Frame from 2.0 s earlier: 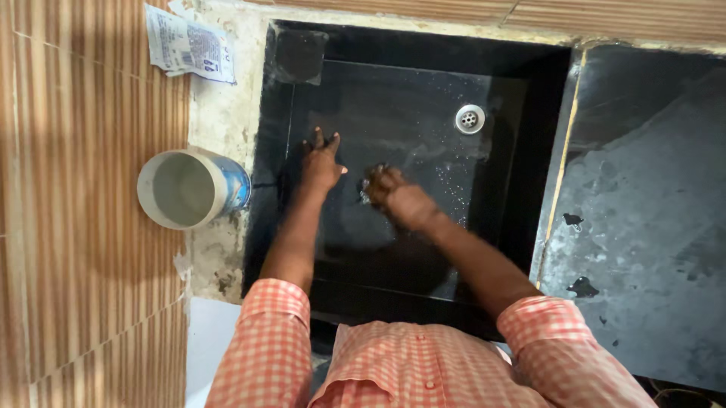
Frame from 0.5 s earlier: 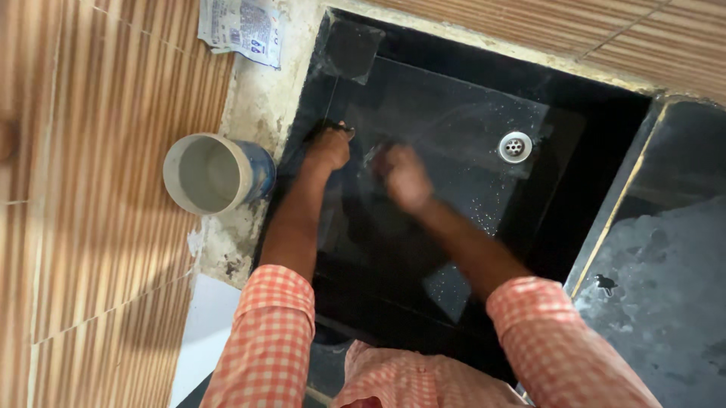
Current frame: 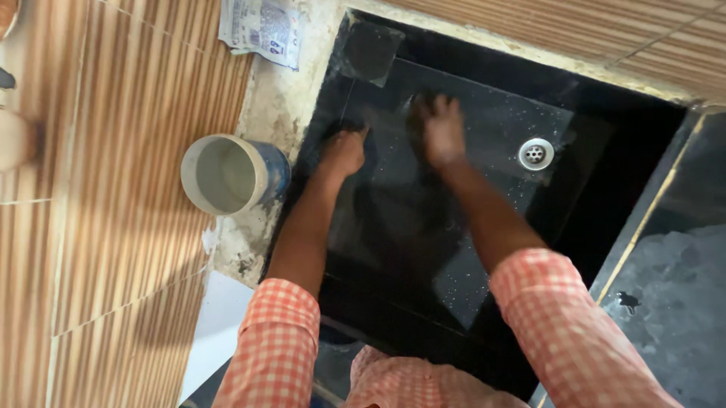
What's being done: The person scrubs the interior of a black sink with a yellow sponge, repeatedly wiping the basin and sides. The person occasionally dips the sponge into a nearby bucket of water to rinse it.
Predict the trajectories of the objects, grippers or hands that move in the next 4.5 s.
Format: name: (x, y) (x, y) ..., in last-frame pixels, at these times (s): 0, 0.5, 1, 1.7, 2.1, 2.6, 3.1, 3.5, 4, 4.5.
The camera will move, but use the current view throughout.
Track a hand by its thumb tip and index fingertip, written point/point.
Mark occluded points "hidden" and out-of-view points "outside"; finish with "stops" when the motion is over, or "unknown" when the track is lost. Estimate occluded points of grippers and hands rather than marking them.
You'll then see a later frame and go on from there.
yellow scrubbing sponge: (422, 116) (341, 247) (378, 180) (423, 182) (442, 192) (396, 226) (524, 169) (441, 276) (515, 216) (562, 177)
left hand: (357, 141)/(365, 126) (355, 150)/(357, 132) (346, 165)/(354, 142) (365, 196)/(347, 139) (367, 197)/(351, 138) (370, 196)/(354, 137) (375, 199)/(358, 140) stops
right hand: (424, 137)/(420, 112) (347, 250)/(342, 242) (392, 188)/(388, 180) (434, 202)/(429, 188) (455, 204)/(452, 200) (405, 243)/(403, 239) (527, 188)/(522, 178) (458, 289)/(447, 271) (520, 228)/(510, 219) (558, 181)/(560, 175)

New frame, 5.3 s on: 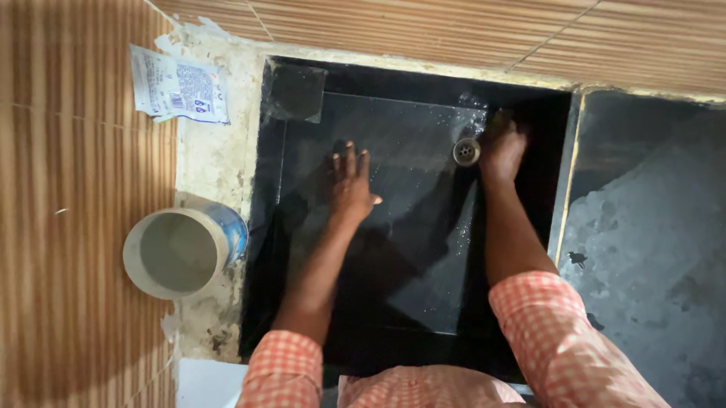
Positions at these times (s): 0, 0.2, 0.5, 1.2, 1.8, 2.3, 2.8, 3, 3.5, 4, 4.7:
yellow scrubbing sponge: (497, 124) (475, 127) (487, 122) (401, 138) (406, 134) (336, 106) (430, 123) (356, 103) (395, 151) (391, 176) (352, 113)
left hand: (379, 201)/(362, 150) (397, 191)/(391, 139) (398, 192)/(393, 140) (398, 193)/(393, 143) (393, 168)/(404, 135) (337, 125)/(337, 109) (421, 130)/(422, 117) (351, 117)/(356, 102) (379, 166)/(384, 150) (379, 189)/(383, 174) (349, 125)/(350, 109)
right hand: (490, 128)/(495, 122) (473, 137)/(482, 121) (476, 130)/(482, 117) (416, 155)/(403, 132) (429, 171)/(443, 148) (424, 179)/(436, 157) (425, 179)/(436, 157) (426, 178)/(437, 156) (425, 183)/(436, 161) stops

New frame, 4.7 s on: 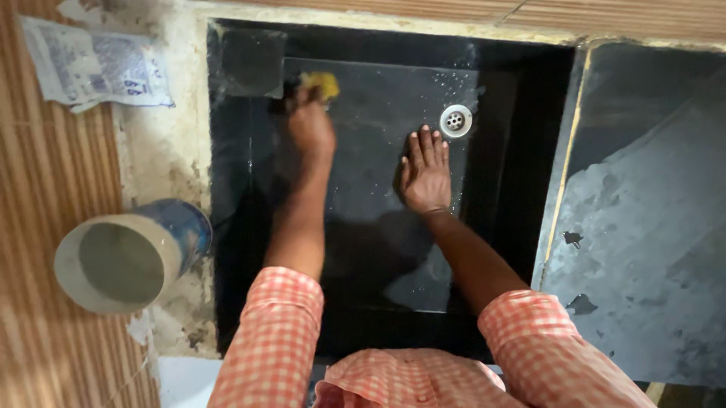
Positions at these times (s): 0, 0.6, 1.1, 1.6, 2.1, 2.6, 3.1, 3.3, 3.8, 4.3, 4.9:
yellow scrubbing sponge: (318, 87) (470, 99) (453, 91) (429, 86) (353, 78) (304, 109) (374, 92) (379, 129) (375, 173) (308, 158) (285, 129)
left hand: (315, 101)/(315, 83) (463, 106)/(466, 96) (442, 94)/(447, 87) (420, 101)/(427, 93) (339, 96)/(343, 75) (298, 130)/(300, 118) (367, 102)/(365, 91) (369, 135)/(366, 126) (359, 182)/(364, 169) (298, 169)/(303, 161) (286, 147)/(287, 135)

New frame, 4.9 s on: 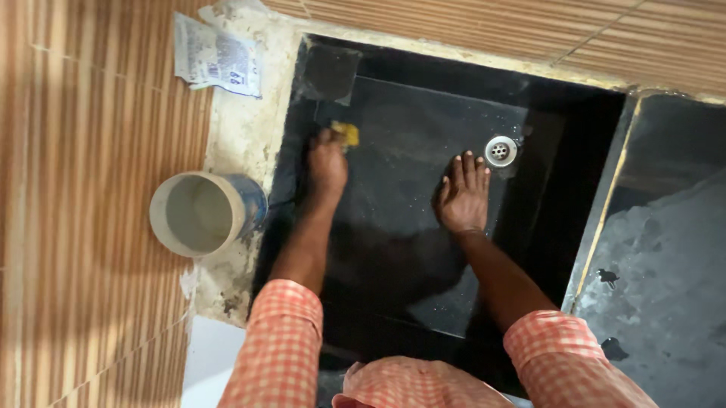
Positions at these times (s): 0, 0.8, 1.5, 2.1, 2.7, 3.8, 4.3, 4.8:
yellow scrubbing sponge: (344, 135) (398, 222) (403, 176) (481, 140) (473, 136) (368, 235) (433, 133) (386, 170)
left hand: (341, 151)/(344, 141) (346, 183)/(340, 155) (350, 193)/(342, 162) (350, 193)/(344, 163) (350, 192)/(342, 161) (349, 192)/(340, 162) (347, 193)/(340, 162) (337, 183)/(333, 158)
right hand: (448, 179)/(460, 157) (402, 230)/(395, 213) (398, 188)/(397, 160) (476, 154)/(482, 129) (481, 151)/(469, 124) (378, 247)/(372, 238) (435, 141)/(436, 127) (396, 176)/(387, 173)

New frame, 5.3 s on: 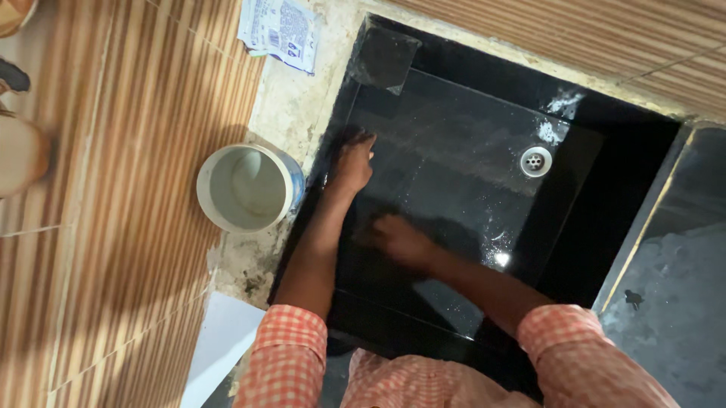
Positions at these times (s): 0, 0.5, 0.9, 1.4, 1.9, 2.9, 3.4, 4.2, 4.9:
yellow scrubbing sponge: (370, 233) (458, 182) (463, 222) (409, 275) (450, 227) (455, 241) (427, 261) (484, 249) (463, 254)
left hand: (370, 151)/(377, 130) (370, 169)/(375, 147) (376, 182)/(384, 167) (389, 239)/(381, 189) (393, 249)/(385, 198) (393, 250)/(385, 198) (397, 249)/(387, 200) (465, 235)/(471, 230) (450, 245)/(456, 241)
right hand: (373, 232)/(378, 231) (468, 192)/(468, 168) (476, 243)/(462, 218) (429, 286)/(417, 274) (455, 229)/(452, 217) (462, 253)/(457, 244) (448, 278)/(435, 254) (503, 255)/(507, 232) (491, 275)/(482, 224)

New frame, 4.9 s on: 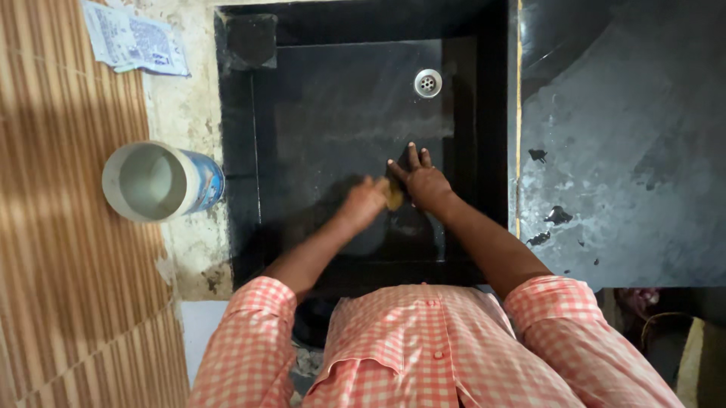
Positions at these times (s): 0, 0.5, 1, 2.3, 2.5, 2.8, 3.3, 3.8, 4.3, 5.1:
yellow scrubbing sponge: (389, 194) (386, 163) (365, 106) (292, 58) (338, 62) (387, 80) (300, 122) (274, 126) (284, 170) (307, 180)
left hand: (375, 191)/(379, 185) (379, 168)/(381, 159) (364, 107)/(363, 109) (290, 56)/(289, 58) (331, 65)/(335, 63) (371, 84)/(373, 76) (293, 133)/(294, 124) (272, 132)/(273, 130) (282, 179)/(283, 180) (303, 189)/(307, 187)
right hand: (415, 200)/(387, 160) (415, 183)/(391, 161) (414, 182)/(389, 161) (417, 179)/(389, 153) (413, 181)/(391, 153) (413, 179)/(391, 153) (411, 177)/(383, 152) (409, 176)/(382, 154) (409, 182)/(382, 156) (417, 192)/(383, 157)

